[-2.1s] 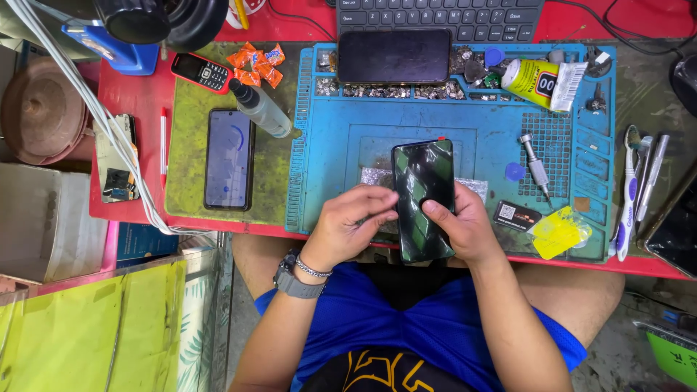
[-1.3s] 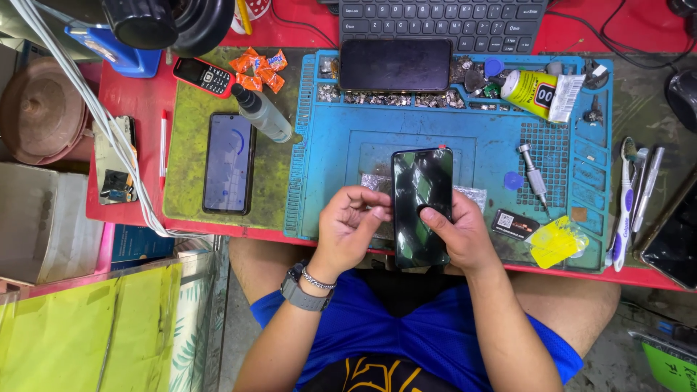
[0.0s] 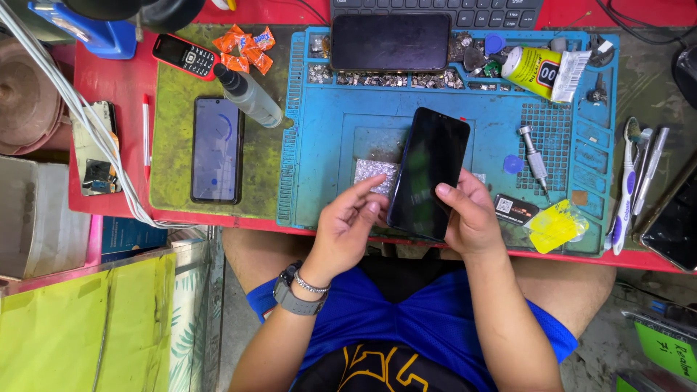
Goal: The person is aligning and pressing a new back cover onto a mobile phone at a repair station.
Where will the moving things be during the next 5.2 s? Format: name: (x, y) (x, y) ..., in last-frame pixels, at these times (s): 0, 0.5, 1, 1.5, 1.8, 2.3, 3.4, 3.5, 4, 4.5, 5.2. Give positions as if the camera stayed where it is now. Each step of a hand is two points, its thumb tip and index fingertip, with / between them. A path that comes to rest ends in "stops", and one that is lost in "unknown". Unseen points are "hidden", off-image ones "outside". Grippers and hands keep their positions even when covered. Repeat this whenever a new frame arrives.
black Oppo smartphone: (428, 174) (431, 171) (441, 162) (441, 164) (438, 165) (436, 166) (439, 163) stops
left hand: (374, 204)/(381, 176) (401, 225)/(390, 193) (389, 212)/(384, 200) (375, 207)/(382, 205) (371, 206)/(371, 211) (369, 208)/(376, 198) (381, 210)/(382, 198) (377, 208)/(382, 196) stops

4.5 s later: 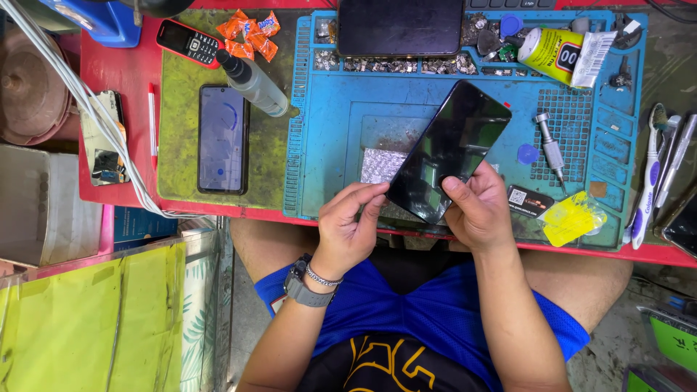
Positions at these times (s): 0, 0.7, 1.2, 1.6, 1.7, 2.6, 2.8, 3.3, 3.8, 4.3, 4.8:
left hand: (380, 194)/(388, 185) (380, 195)/(390, 185) (382, 195)/(389, 186) (390, 198)/(390, 186) (386, 196)/(389, 186) (398, 204)/(390, 187) (382, 195)/(389, 186) (384, 194)/(389, 185) (383, 194)/(388, 186) (385, 195)/(390, 187) (354, 185)/(371, 206)

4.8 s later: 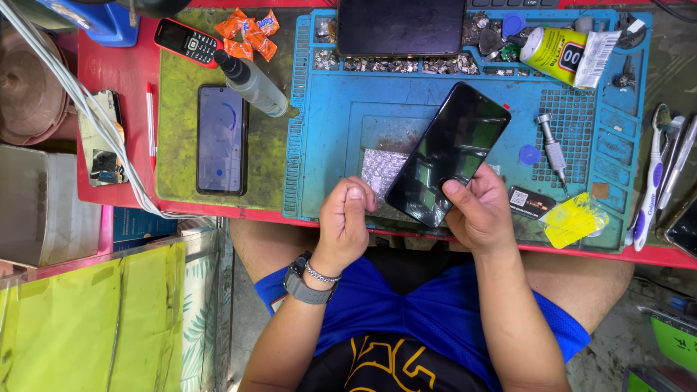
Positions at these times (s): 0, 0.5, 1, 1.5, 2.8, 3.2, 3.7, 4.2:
left hand: (354, 185)/(371, 207) (379, 190)/(376, 203) (415, 207)/(373, 163) (396, 201)/(375, 173) (385, 197)/(381, 182) (386, 194)/(381, 190) (380, 191)/(371, 181) (377, 193)/(377, 195)
right hand: (442, 182)/(449, 163) (451, 174)/(457, 157) (447, 176)/(459, 143) (452, 180)/(462, 147) (447, 180)/(465, 143) stops

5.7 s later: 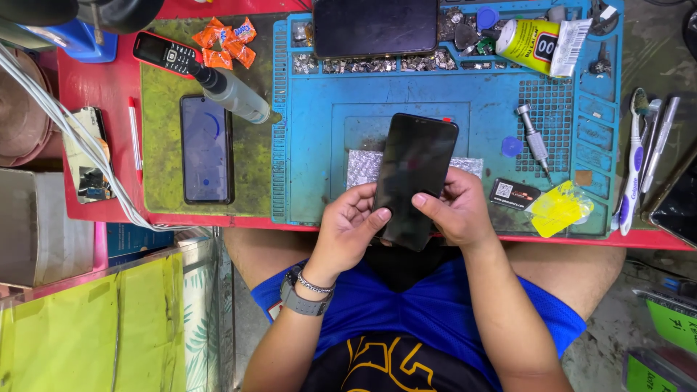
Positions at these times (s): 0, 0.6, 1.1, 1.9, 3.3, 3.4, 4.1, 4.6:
black Oppo smartphone: (415, 181) (410, 181) (409, 192) (387, 196) (383, 171) (388, 173) (391, 185) (395, 178)
left hand: (387, 210)/(387, 184) (386, 210)/(387, 186) (392, 210)/(391, 191) (394, 193)/(377, 138) (380, 184)/(339, 122) (366, 187)/(349, 124) (366, 182)/(360, 126) (366, 181)/(352, 125)
right hand: (413, 192)/(419, 184) (414, 191)/(417, 191) (413, 193)/(414, 202) (414, 202)/(410, 193) (381, 223)/(399, 146) (381, 228)/(400, 145) (397, 205)/(400, 148) (413, 187)/(414, 145)

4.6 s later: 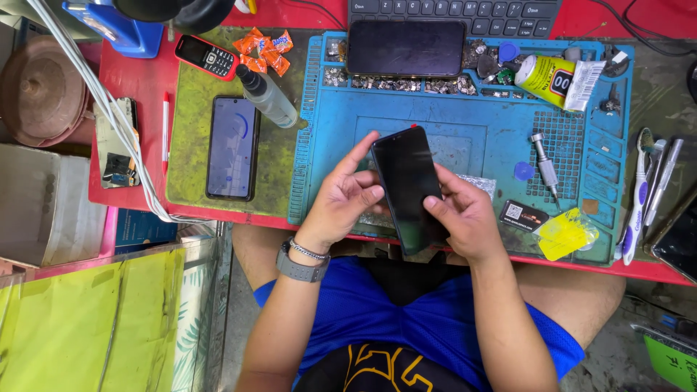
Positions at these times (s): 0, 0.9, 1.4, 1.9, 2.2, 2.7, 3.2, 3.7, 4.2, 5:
left hand: (384, 189)/(375, 136) (384, 193)/(374, 155) (384, 194)/(375, 157) (387, 195)/(377, 154) (386, 196)/(376, 157) (386, 196)/(376, 155) (389, 194)/(379, 152) (377, 189)/(377, 154) (376, 189)/(382, 162) (376, 188)/(382, 163)
right hand: (427, 199)/(430, 160) (423, 202)/(438, 174) (425, 200)/(437, 176) (426, 202)/(438, 178) (426, 202)/(438, 178) (425, 203)/(439, 179) (425, 202)/(439, 177) (424, 201)/(428, 174) stops

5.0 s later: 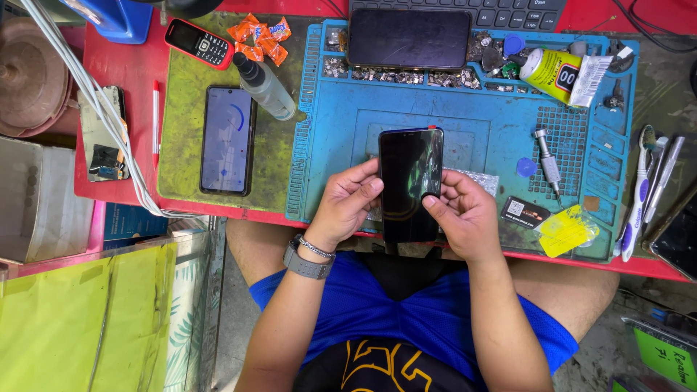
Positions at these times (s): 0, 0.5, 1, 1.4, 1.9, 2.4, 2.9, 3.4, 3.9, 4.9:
black Oppo smartphone: (411, 186) (416, 177) (406, 195) (405, 192) (424, 183) stops
blue tape dispenser: (110, 19) (110, 19) (110, 19) (110, 19) (110, 19) outside outside outside outside outside
left hand: (380, 183)/(386, 158) (383, 187)/(386, 160) (406, 191)/(393, 162) (370, 140)/(383, 168) (136, 151)/(169, 171) outside (129, 21)/(116, 13) (139, 47)/(112, 25) (125, 32)/(128, 31) (137, 53)/(140, 55)
right hand: (427, 198)/(429, 174) (432, 193)/(438, 166) (417, 204)/(422, 179) (403, 217)/(409, 182) (425, 210)/(426, 176) (425, 199)/(428, 162) (424, 201)/(428, 160) stops

